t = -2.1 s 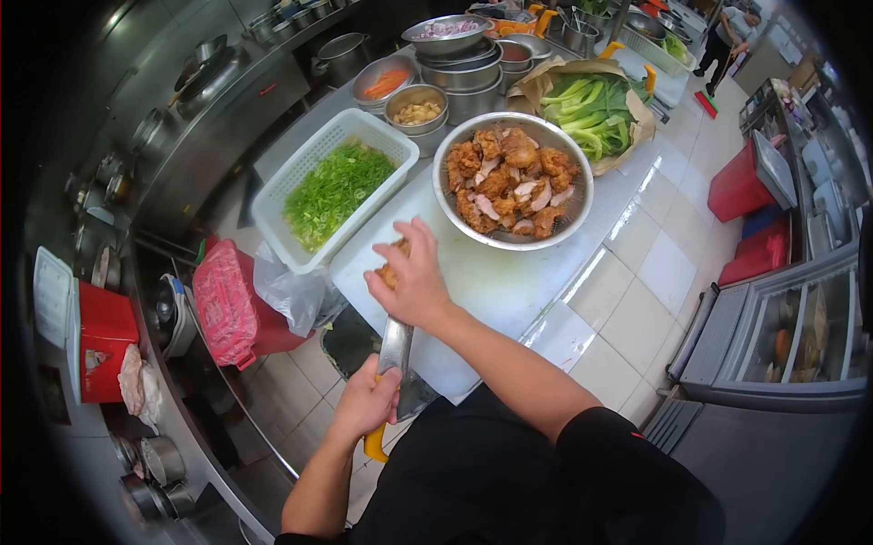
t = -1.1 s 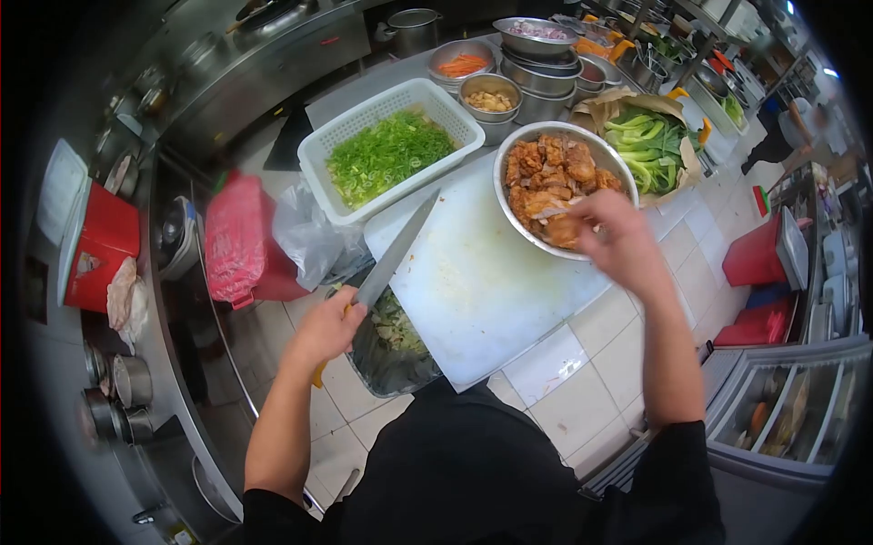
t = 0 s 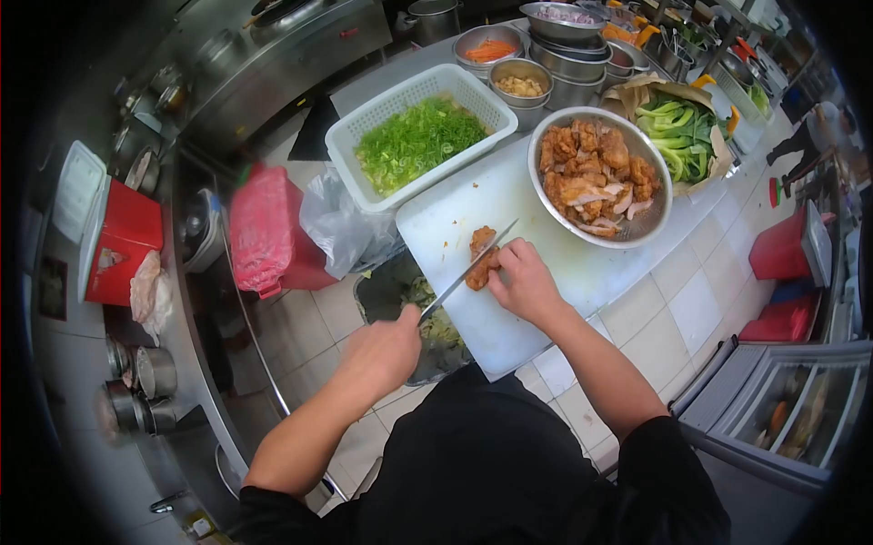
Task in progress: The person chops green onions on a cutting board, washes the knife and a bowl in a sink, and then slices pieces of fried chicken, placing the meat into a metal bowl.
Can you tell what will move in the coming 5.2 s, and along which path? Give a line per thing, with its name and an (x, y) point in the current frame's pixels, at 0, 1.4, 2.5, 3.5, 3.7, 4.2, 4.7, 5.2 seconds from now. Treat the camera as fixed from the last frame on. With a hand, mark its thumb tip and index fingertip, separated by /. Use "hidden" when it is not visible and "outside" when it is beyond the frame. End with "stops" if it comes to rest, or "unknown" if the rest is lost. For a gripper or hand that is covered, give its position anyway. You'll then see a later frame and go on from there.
knife with yellow handle: (445, 296) (450, 314) (441, 309) (457, 288) (467, 292) (482, 285) (451, 312) (499, 254)
flat fried chicken piece: hidden (644, 170) (601, 182) (489, 263) (487, 262) (489, 261) (475, 240) hidden
left hand: (410, 335)/(405, 332) (441, 350)/(430, 346) (429, 345)/(425, 343) (423, 330)/(413, 325) (441, 332)/(433, 327) (460, 318)/(448, 314) (452, 336)/(451, 336) (488, 300)/(473, 294)
right hand: (495, 272)/(496, 269) (644, 182)/(651, 154) (613, 176)/(608, 155) (512, 264)/(513, 254) (510, 264)/(510, 257) (512, 273)/(514, 259) (461, 252)/(479, 223) (639, 176)/(644, 163)

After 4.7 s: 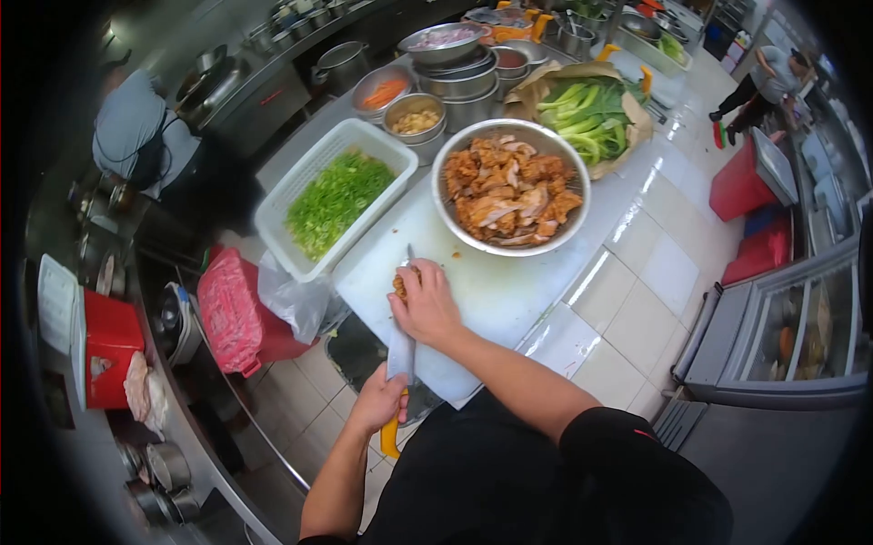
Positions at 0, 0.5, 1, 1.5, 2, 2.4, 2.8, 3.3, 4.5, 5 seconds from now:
knife with yellow handle: (400, 354) (416, 295) (419, 365) (391, 354) (381, 361) (380, 362) (383, 361) (383, 353) (385, 245) (402, 210)
fried chicken slice: hidden hidden hidden (541, 147) (483, 209) hidden hidden hidden hidden hidden
left hand: (405, 376)/(407, 376) (415, 340)/(404, 337) (412, 401)/(413, 405) (389, 390)/(387, 392) (382, 395)/(383, 399) (384, 398)/(382, 401) (386, 399)/(383, 402) (389, 389)/(386, 393) (357, 284)/(376, 260) (378, 258)/(389, 230)
right hand: (393, 298)/(401, 267) (540, 176)/(544, 161) (525, 151)/(543, 161) (548, 142)/(551, 134) (504, 201)/(507, 184) (455, 302)/(452, 288) (513, 219)/(501, 200) (497, 215)/(481, 189) (502, 213)/(508, 189) (498, 146)/(520, 135)

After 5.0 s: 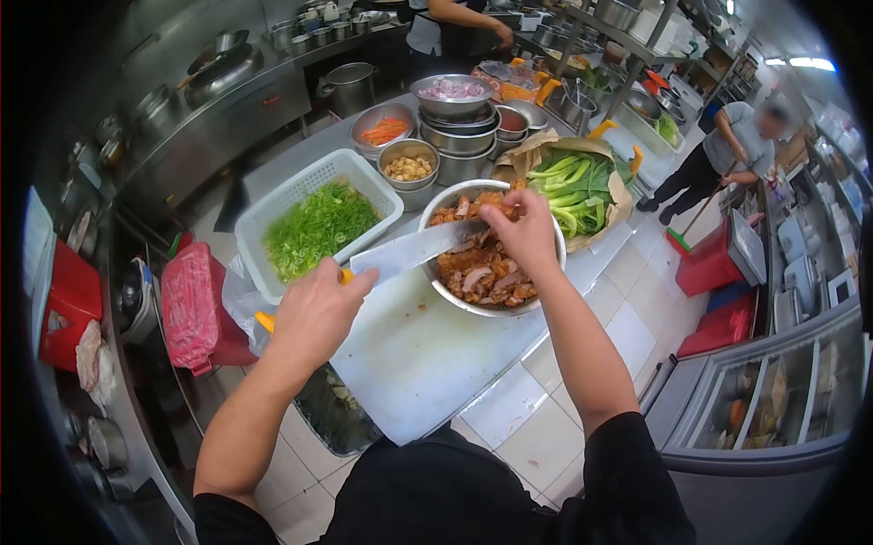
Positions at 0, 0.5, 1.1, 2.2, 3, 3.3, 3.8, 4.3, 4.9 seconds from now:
knife with yellow handle: (383, 262) (312, 351) (345, 276) (389, 268) (314, 359) (303, 332) (383, 261) (381, 263) (401, 260)
knobbly fried chicken piece: (494, 207) (397, 284) (385, 309) (385, 309) (385, 309) hidden hidden hidden hidden
large charred fried chicken piece: hidden hidden hidden hidden (412, 292) (393, 306) stops
left hand: (353, 302)/(368, 278) (291, 398)/(295, 372) (298, 316)/(315, 295) (361, 299)/(376, 277) (268, 403)/(275, 374) (262, 379)/(269, 352) (370, 260)/(362, 272) (360, 273)/(356, 262) (384, 259)/(375, 259)
right hand: (484, 214)/(507, 206) (380, 289)/(394, 277) (468, 315)/(485, 300) (480, 252)/(493, 224) (406, 271)/(415, 253) (509, 205)/(529, 201) (509, 224)/(509, 235) (512, 259)/(525, 246) (533, 233)/(534, 243)

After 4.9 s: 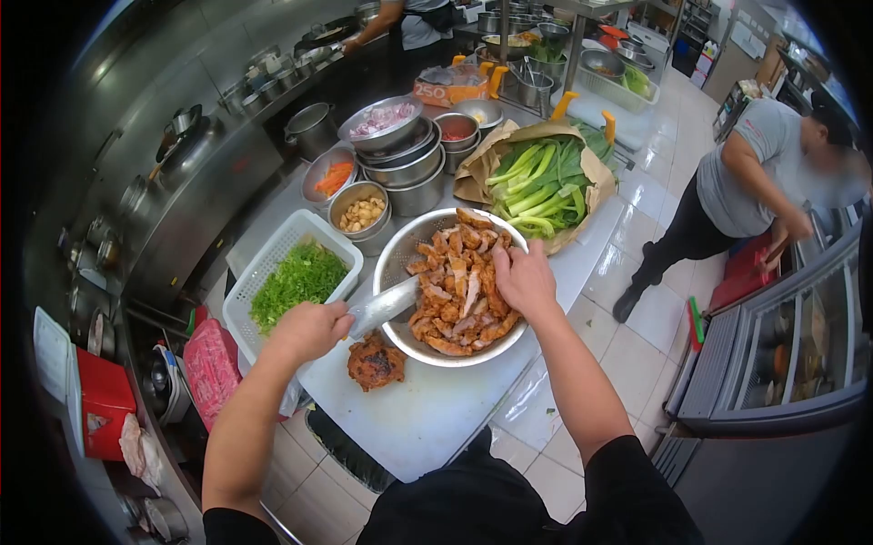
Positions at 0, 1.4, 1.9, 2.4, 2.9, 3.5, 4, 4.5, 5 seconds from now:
knife with yellow handle: (366, 316) (347, 367) (351, 386) (358, 382) (309, 402) (339, 415) (358, 465) (342, 419) (335, 435)
rounded fried chicken piece: hidden hidden hidden (494, 249) (486, 233) (392, 395) (374, 357) stops
small fried chicken piece: hidden hidden hidden hidden hidden hidden hidden (476, 253) (377, 421)
left hand: (347, 320)/(342, 321) (310, 399)/(329, 371) (334, 422)/(344, 395) (351, 414)/(354, 388) (288, 455)/(281, 430) (317, 451)/(312, 443) (329, 495)/(326, 485) (326, 452)/(321, 442) (319, 467)/(311, 463)
right hand: (498, 251)/(506, 259) (478, 270)/(483, 275) (452, 282)/(470, 273) (481, 246)/(481, 228) (493, 233)/(497, 217) (396, 405)/(389, 389) (466, 273)/(462, 258) (484, 242)/(485, 239) (397, 429)/(384, 422)

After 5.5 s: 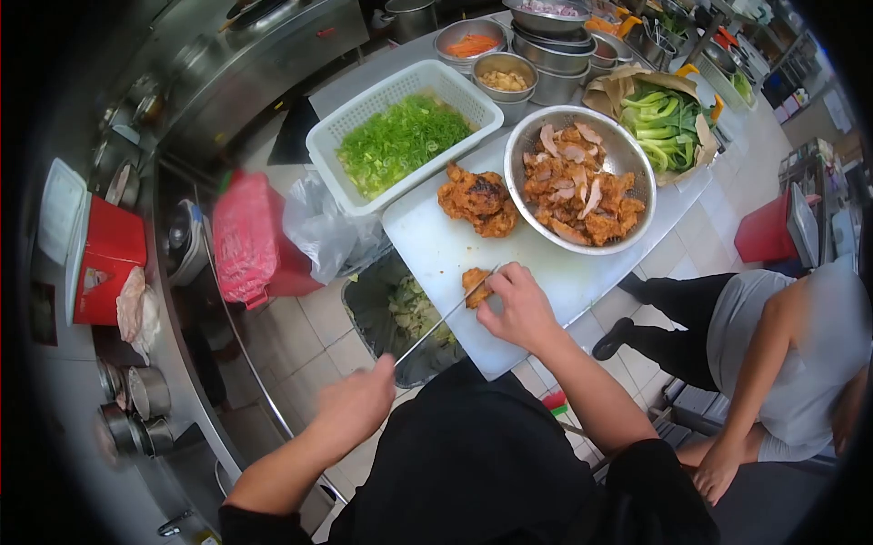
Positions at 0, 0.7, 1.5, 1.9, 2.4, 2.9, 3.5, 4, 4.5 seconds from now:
knife with yellow handle: (423, 338) (418, 348) (408, 343) (406, 346) (306, 363) (357, 449) (387, 495) (346, 451) (297, 386)
rounded fried chicken piece: (495, 219) (495, 219) (494, 220) (451, 338) (392, 349) (417, 344) (402, 343) (381, 342) (346, 340)
left hand: (394, 379)/(383, 374) (407, 384)/(402, 386) (398, 382)/(397, 386) (397, 385)/(391, 389) (324, 401)/(325, 402) (366, 463)/(366, 466) (393, 504)/(398, 507) unknown
right hand: (486, 305)/(491, 289) (473, 308)/(459, 276) (493, 256)/(495, 232) (497, 278)/(500, 265) (429, 401)/(423, 389) (425, 349)/(429, 349) (445, 357)/(444, 352) unknown

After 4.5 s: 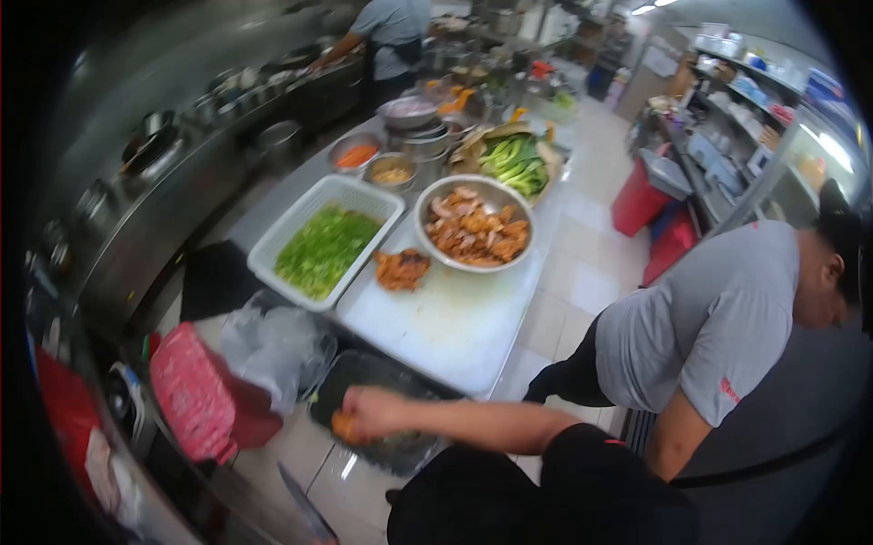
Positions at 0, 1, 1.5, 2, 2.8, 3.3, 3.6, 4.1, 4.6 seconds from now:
knife with yellow handle: (311, 514) (432, 344) (444, 350) (407, 391) (388, 375) (381, 420) (377, 419) (378, 413) (419, 370)
large charred fried chicken piece: (402, 268) (402, 268) (402, 268) (402, 268) (402, 268) (397, 253) (426, 274) (432, 272) (454, 321)
rounded fried chicken piece: (349, 426) (448, 325) (450, 326) (440, 325) hidden hidden hidden hidden hidden
left hand: (326, 531)/(310, 525) (418, 382)/(408, 384) (432, 384)/(421, 387) (416, 415)/(416, 421) (399, 399)/(397, 404) (392, 447)/(393, 451) (390, 445)/(393, 450) (391, 442)/(392, 447) (414, 416)/(403, 417)
right hand: (364, 415)/(358, 396) (461, 333)/(457, 319) (464, 335)/(467, 325) (440, 344)/(431, 296) (441, 268)/(437, 237) (409, 245)/(404, 239) (427, 256)/(417, 242) (449, 282)/(440, 262) (470, 327)/(474, 304)

